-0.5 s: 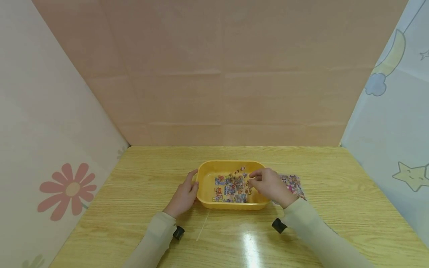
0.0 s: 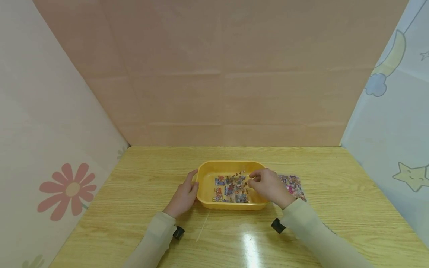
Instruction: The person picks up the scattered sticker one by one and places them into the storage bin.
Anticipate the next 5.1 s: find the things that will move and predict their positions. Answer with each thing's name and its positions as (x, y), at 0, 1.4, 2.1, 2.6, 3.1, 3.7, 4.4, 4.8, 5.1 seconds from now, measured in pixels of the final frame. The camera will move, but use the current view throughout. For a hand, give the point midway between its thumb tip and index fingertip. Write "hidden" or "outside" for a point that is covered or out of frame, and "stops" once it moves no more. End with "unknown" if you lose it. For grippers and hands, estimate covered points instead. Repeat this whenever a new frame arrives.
right hand: (252, 182) (282, 176) (302, 186) (302, 192) (301, 192) (301, 193) stops

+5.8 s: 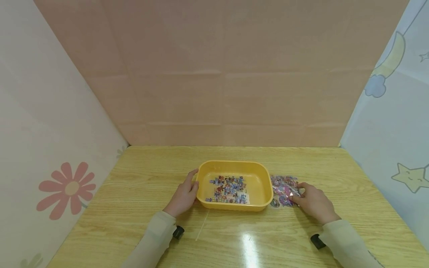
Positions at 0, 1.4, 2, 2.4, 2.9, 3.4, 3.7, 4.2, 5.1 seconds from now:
clear sticker sheet with pink cartoons: (285, 190) (287, 187) (288, 181) (290, 175) (292, 169) (293, 165) (290, 164) (278, 167) (259, 172)
right hand: (300, 194) (308, 189) (311, 181) (314, 177) (317, 173) (319, 168) (315, 168) (303, 170) (282, 174)

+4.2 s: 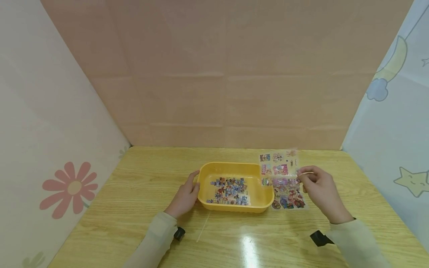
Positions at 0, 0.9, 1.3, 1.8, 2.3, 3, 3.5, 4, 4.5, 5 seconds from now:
clear sticker sheet with pink cartoons: (280, 169) (260, 174) (254, 179) (246, 183) (240, 185) (236, 186) (230, 190) stops
right hand: (304, 173) (283, 176) (275, 179) (265, 182) (258, 182) (253, 184) (254, 183) (278, 176) (300, 195) (301, 199)

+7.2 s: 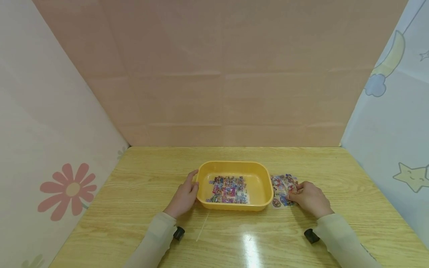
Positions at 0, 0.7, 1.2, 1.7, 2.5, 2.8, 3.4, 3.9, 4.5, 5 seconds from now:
clear sticker sheet with red puppy cartoons: (285, 190) (284, 190) (284, 192) (285, 191) (285, 191) (285, 191) (285, 192) (285, 189) (287, 184) (290, 177)
right hand: (298, 195) (297, 195) (296, 194) (292, 193) (292, 194) (293, 193) (300, 193) (304, 190) (309, 183) (312, 177)

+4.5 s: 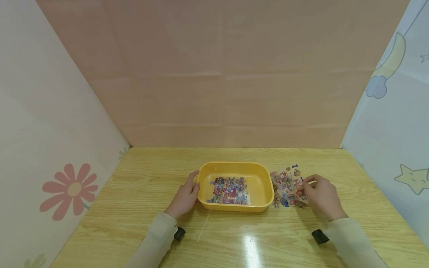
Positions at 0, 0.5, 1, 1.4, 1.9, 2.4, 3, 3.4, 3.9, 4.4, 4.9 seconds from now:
clear sticker sheet with red puppy cartoons: (288, 185) (291, 178) (294, 166) (290, 164) (276, 164) (261, 171) (252, 176) (248, 178) (241, 182) (236, 185) (225, 190)
right hand: (309, 185) (313, 179) (317, 171) (313, 167) (300, 167) (283, 173) (270, 176) (266, 177) (258, 181) (253, 181) (251, 181)

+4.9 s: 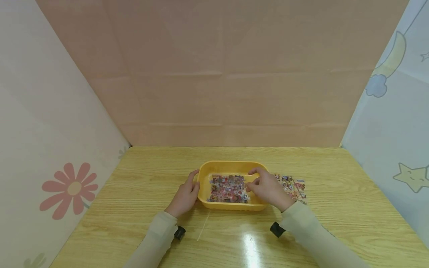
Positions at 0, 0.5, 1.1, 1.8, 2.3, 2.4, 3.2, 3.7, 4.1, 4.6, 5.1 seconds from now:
right hand: (251, 180) (253, 179) (271, 177) (290, 186) (297, 191) (297, 191) (295, 194) (294, 194) (294, 194) (299, 194) (304, 193)

